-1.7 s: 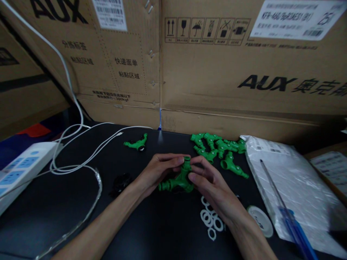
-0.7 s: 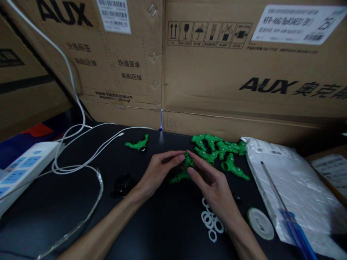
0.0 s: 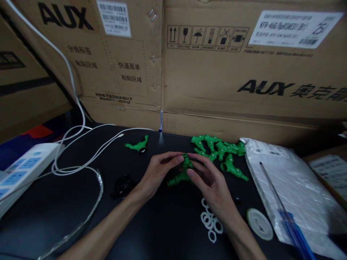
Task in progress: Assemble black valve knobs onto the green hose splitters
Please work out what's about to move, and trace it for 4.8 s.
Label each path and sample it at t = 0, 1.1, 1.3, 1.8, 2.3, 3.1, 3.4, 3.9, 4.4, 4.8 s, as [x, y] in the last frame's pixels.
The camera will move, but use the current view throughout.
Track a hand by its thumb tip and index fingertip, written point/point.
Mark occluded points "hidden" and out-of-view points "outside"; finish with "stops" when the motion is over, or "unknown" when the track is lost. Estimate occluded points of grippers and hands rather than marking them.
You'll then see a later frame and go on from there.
green Y hose splitter: [183, 173] [188, 165] [189, 167] [188, 168] [186, 174] stops
small white washer: hidden hidden [205, 205] [210, 169] [199, 173] [195, 177] [192, 175] [190, 177] stops
left hand: [184, 158]/[185, 155] [190, 164]/[192, 166] [191, 164]/[192, 169] [190, 163]/[191, 153] [189, 167]/[191, 159] [197, 180]/[190, 160] [192, 179]/[189, 157] [186, 178]/[186, 155] [187, 179]/[188, 156] [189, 179]/[189, 157]
right hand: [188, 171]/[187, 157] [208, 210]/[203, 202] [206, 209]/[200, 207] [211, 177]/[207, 169] [199, 178]/[197, 171] [197, 182]/[193, 174] [196, 183]/[191, 169] [193, 183]/[188, 171] [192, 184]/[188, 178] [192, 184]/[189, 182]

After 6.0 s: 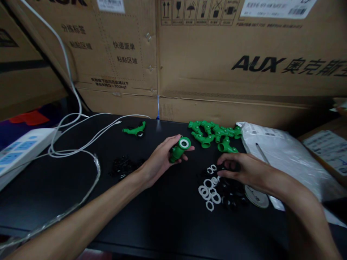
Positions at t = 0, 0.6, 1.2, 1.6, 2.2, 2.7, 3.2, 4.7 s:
green Y hose splitter: [179, 148] [183, 154] [182, 154] [183, 155] stops
black threaded collar: [222, 168] [193, 149] [191, 152] [191, 154] [192, 154] stops
left hand: [181, 135]/[187, 140] [186, 145]/[185, 136] [184, 147]/[185, 139] [187, 148]/[187, 140] [187, 148]/[187, 140] [188, 150]/[188, 140] [187, 149]/[188, 140] [184, 144]/[190, 141]
right hand: [219, 171]/[218, 167] [196, 155]/[192, 144] [195, 160]/[190, 149] [192, 161]/[190, 149] [192, 161]/[192, 156] [190, 160]/[192, 158] [191, 161]/[190, 154] [197, 162]/[206, 172]

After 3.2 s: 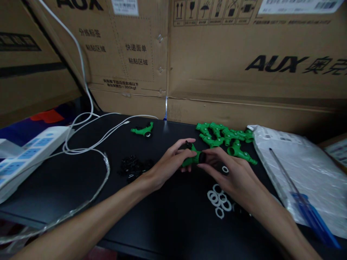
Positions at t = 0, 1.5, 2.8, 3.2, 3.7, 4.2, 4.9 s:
white rubber ring washer: hidden [219, 176] [202, 157] [200, 162] [202, 157] [198, 162] [198, 162]
left hand: [197, 151]/[198, 142] [193, 146]/[199, 144] [190, 147]/[199, 147] [194, 145]/[197, 140] [200, 158]/[196, 139] [196, 163]/[198, 143] [197, 163]/[197, 143]
right hand: [201, 164]/[200, 157] [207, 165]/[216, 177] [207, 163]/[200, 155] [199, 162]/[191, 153] [203, 159]/[196, 149] [200, 165]/[193, 155] [200, 166]/[193, 157]

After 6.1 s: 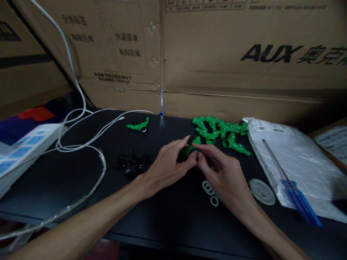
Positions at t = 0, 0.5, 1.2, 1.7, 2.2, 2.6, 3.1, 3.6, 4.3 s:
green Y hose splitter: [189, 150] [188, 149] [190, 148] [189, 146] [165, 139] [145, 135] stops
green Y hose splitter: [209, 136] [209, 136] [209, 136] [209, 136] [209, 136] [209, 136] [209, 137] [186, 164] [172, 204]
black threaded collar: [195, 153] [193, 151] [199, 152] [201, 149] [172, 141] [155, 136] stops
left hand: [194, 154]/[191, 137] [192, 151]/[189, 136] [194, 149]/[191, 134] [164, 127]/[178, 132] [209, 191]/[200, 203] [207, 187]/[202, 201] [197, 153]/[197, 177] [153, 115]/[174, 139] [160, 220]/[165, 218]
right hand: [197, 156]/[191, 149] [194, 161]/[187, 144] [193, 160]/[192, 146] [199, 154]/[201, 148] [171, 143]/[175, 141] [163, 132]/[166, 127] [207, 138]/[207, 132] [189, 170]/[185, 155] [183, 210]/[179, 188]

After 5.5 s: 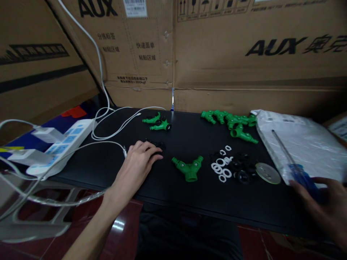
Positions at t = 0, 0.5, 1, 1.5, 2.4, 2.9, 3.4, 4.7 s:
green Y hose splitter: [189, 170] [189, 170] [189, 170] [188, 167] [189, 176] [185, 175] [185, 177] [186, 174]
blue-handled screwdriver: hidden hidden [296, 128] [213, 187] [209, 182] [208, 179] [208, 178] [231, 171]
black valve knob: hidden [162, 149] [172, 155] [182, 157] [178, 166] [175, 166] [175, 168] [179, 168]
left hand: [161, 156]/[163, 152] [163, 148]/[165, 148] [174, 156]/[174, 151] [176, 161]/[183, 155] [182, 171]/[181, 162] [181, 171]/[182, 164] [179, 174]/[181, 164] [149, 154]/[155, 156]

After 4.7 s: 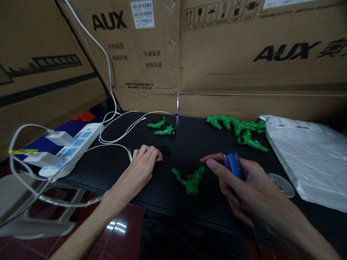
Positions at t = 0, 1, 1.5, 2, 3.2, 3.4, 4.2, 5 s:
blue-handled screwdriver: [239, 181] [226, 127] [219, 129] [217, 127] [193, 135] hidden [191, 132] [195, 111]
small screw: hidden [182, 166] [186, 172] [187, 175] [185, 171] [184, 171] [184, 172] hidden
left hand: [154, 160]/[159, 162] [181, 168]/[184, 165] [184, 173]/[189, 171] [185, 178]/[190, 174] [184, 177]/[188, 174] [184, 177]/[189, 175] [186, 181]/[189, 174] [185, 179]/[188, 172]
right hand: [205, 161]/[200, 163] [222, 74]/[202, 102] [220, 66]/[203, 105] [242, 27]/[202, 94] unknown

